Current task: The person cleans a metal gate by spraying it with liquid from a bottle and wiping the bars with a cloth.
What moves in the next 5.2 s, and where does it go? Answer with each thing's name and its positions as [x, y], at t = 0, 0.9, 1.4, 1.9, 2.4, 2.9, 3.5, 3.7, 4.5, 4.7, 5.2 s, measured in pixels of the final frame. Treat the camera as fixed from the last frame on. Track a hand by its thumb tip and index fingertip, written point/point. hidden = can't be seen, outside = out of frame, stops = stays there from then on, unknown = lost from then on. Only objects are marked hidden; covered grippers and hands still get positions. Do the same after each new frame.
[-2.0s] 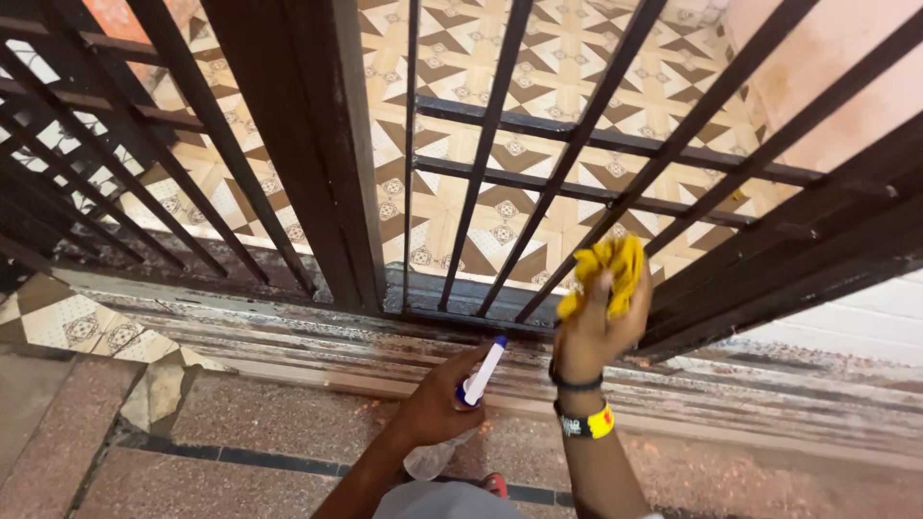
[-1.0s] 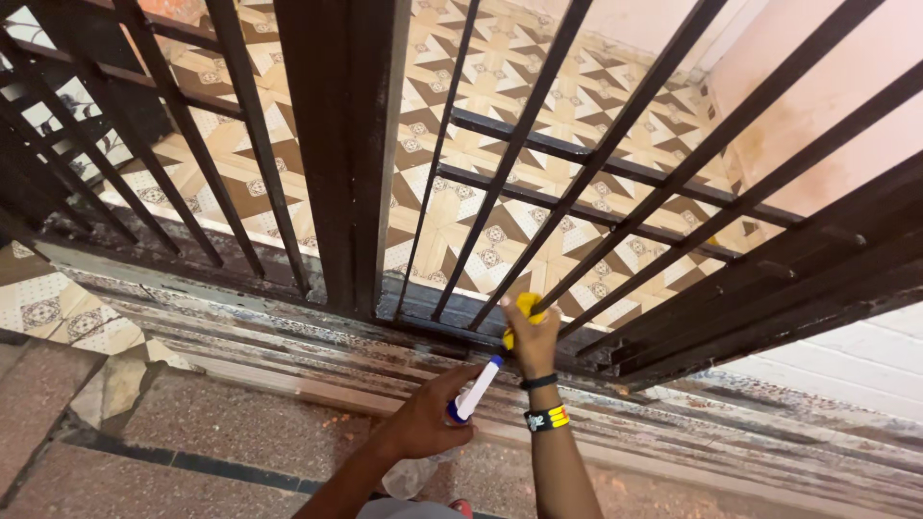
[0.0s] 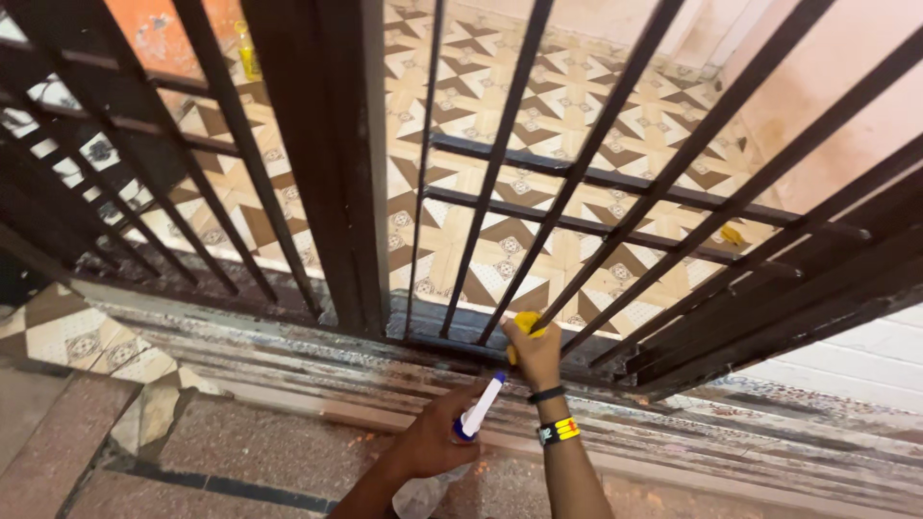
yellow cloth: [525, 329] [546, 299] [569, 293] [520, 342] [578, 273] [568, 291] [536, 328] [589, 270] [592, 272] [542, 314] [576, 263]
clear spray bottle with white and blue nozzle: [464, 431] [460, 426] [493, 333] [512, 295] [535, 263] [534, 266] [532, 267] [532, 263] [526, 266] [523, 267] [517, 268]
left hand: [474, 446]/[490, 380] [477, 439]/[486, 375] [513, 356]/[511, 253] [540, 313]/[515, 197] [567, 273]/[551, 176] [559, 279]/[551, 189] [556, 278]/[547, 190] [555, 274]/[546, 186] [551, 279]/[543, 192] stops
right hand: [505, 321]/[511, 330] [521, 286]/[530, 298] [545, 278]/[554, 285] [509, 318]/[509, 318] [575, 252]/[568, 266] [555, 282]/[559, 281] [522, 316]/[523, 310] [569, 263]/[574, 259] [577, 261]/[585, 245] [536, 295]/[536, 289] [551, 254]/[560, 266]

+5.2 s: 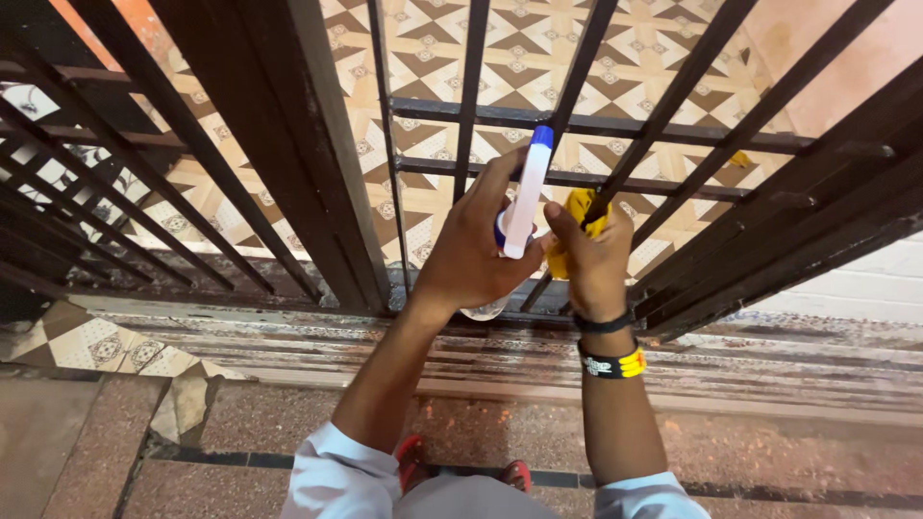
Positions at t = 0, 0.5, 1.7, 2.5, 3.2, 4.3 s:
yellow cloth: [580, 221] [537, 301] [644, 233] [633, 295] [755, 158] [694, 180]
right hand: [552, 214]/[563, 225] [527, 297]/[538, 288] [616, 215]/[627, 222] [642, 290]/[649, 280] [683, 174]/[789, 117] [585, 228]/[668, 159]

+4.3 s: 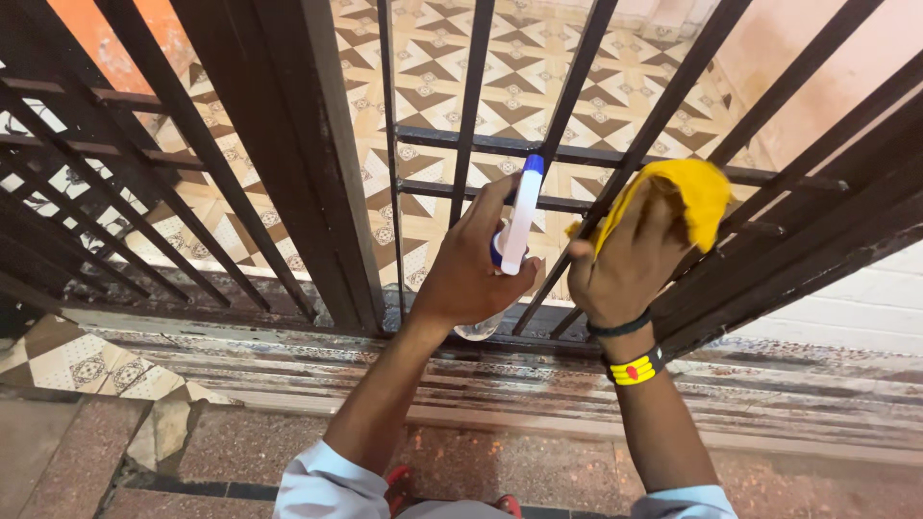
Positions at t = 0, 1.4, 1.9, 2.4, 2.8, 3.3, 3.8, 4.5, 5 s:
yellow cloth: [675, 198] [684, 225] [688, 216] [760, 243] [742, 240] [766, 256] [773, 243] [768, 243] [782, 231]
clear spray bottle with white and blue nozzle: [506, 251] [513, 252] [517, 250] [513, 253] [506, 254] [506, 254] [496, 253] [489, 253] [478, 254]
left hand: [538, 261]/[520, 172] [543, 260]/[530, 171] [546, 259]/[534, 172] [543, 263]/[532, 174] [536, 261]/[523, 176] [535, 265]/[525, 176] [528, 259]/[515, 173] [518, 262]/[506, 175] [512, 265]/[501, 182]
right hand: [575, 242]/[651, 178] [615, 229]/[635, 199] [625, 229]/[658, 191] [741, 241]/[777, 216] [738, 246]/[777, 218] [779, 249]/[810, 235] [813, 241]/[849, 233] [803, 240]/[830, 232] [824, 217]/[840, 214]

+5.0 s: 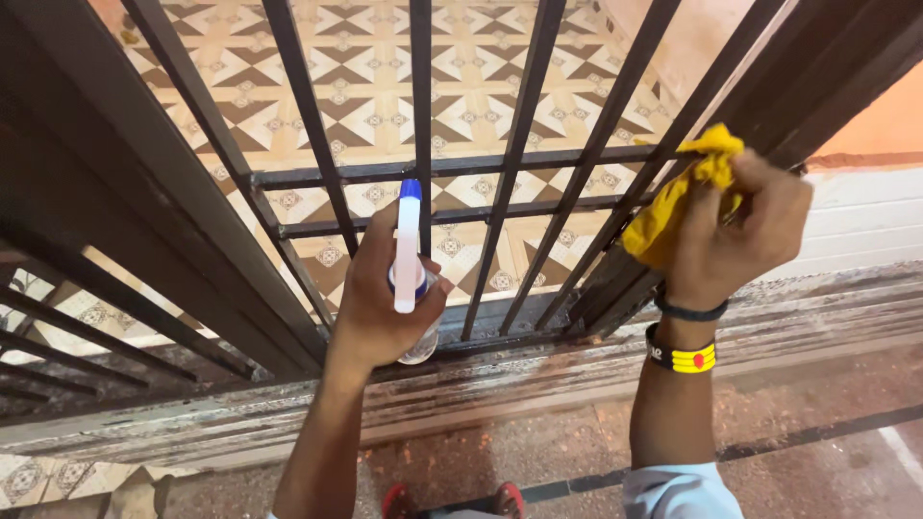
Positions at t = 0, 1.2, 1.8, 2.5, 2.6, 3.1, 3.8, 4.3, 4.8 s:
yellow cloth: [688, 195] [689, 165] [675, 157] [689, 161] [682, 181] [650, 202] [633, 228] stops
right hand: [720, 176]/[732, 171] [670, 193]/[689, 153] [685, 185]/[684, 141] [694, 196]/[699, 153] [669, 222]/[680, 174] [650, 245]/[648, 198] [619, 237]/[642, 217] [621, 214]/[636, 212] [618, 219]/[636, 223]

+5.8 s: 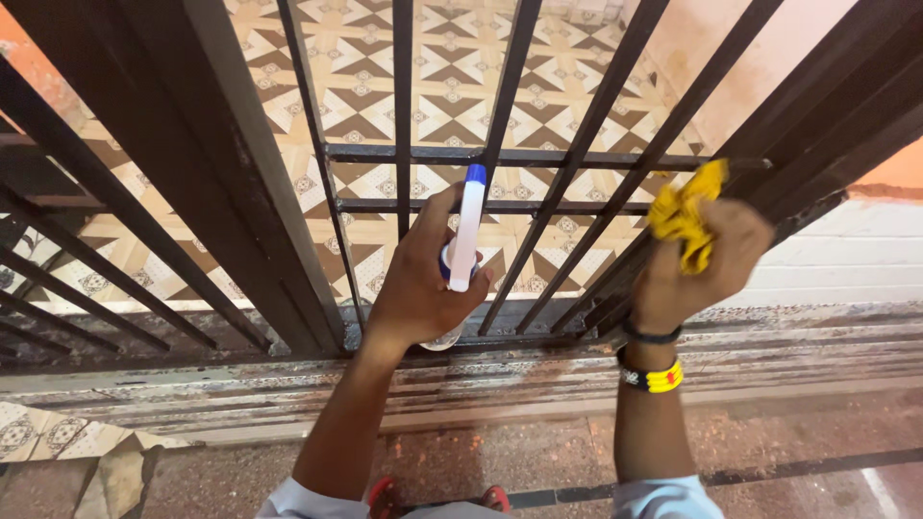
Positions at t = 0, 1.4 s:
yellow cloth: [688, 212] [655, 195]
right hand: [680, 220]/[699, 208] [647, 222]/[673, 178]

